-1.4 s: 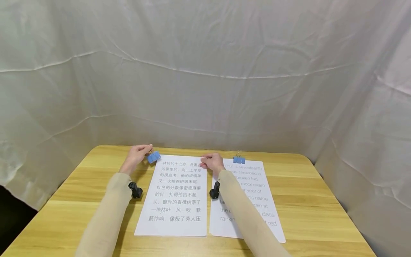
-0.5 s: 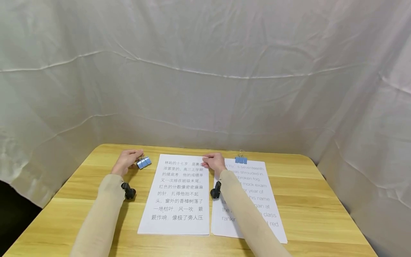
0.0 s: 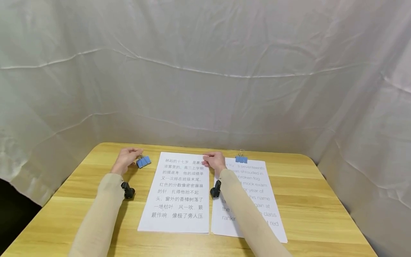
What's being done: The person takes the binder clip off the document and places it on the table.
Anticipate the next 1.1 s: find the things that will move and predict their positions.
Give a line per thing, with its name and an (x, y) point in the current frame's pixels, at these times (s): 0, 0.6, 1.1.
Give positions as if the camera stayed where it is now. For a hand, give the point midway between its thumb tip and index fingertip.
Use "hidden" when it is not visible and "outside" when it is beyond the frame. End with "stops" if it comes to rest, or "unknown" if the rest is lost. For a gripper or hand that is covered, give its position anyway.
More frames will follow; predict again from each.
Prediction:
left hand: (144, 151) (142, 143) (153, 141)

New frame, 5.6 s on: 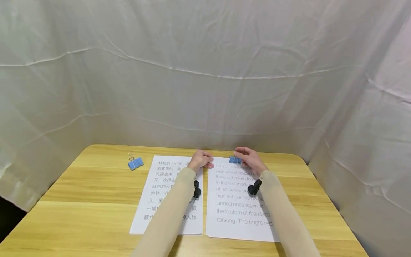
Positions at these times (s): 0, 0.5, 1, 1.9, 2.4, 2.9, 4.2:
blue binder clip: (235, 160) (235, 159) (234, 160) (233, 154) (236, 154) (243, 159) (267, 169)
right hand: (236, 151) (235, 152) (235, 151) (236, 145) (238, 145) (245, 149) (269, 158)

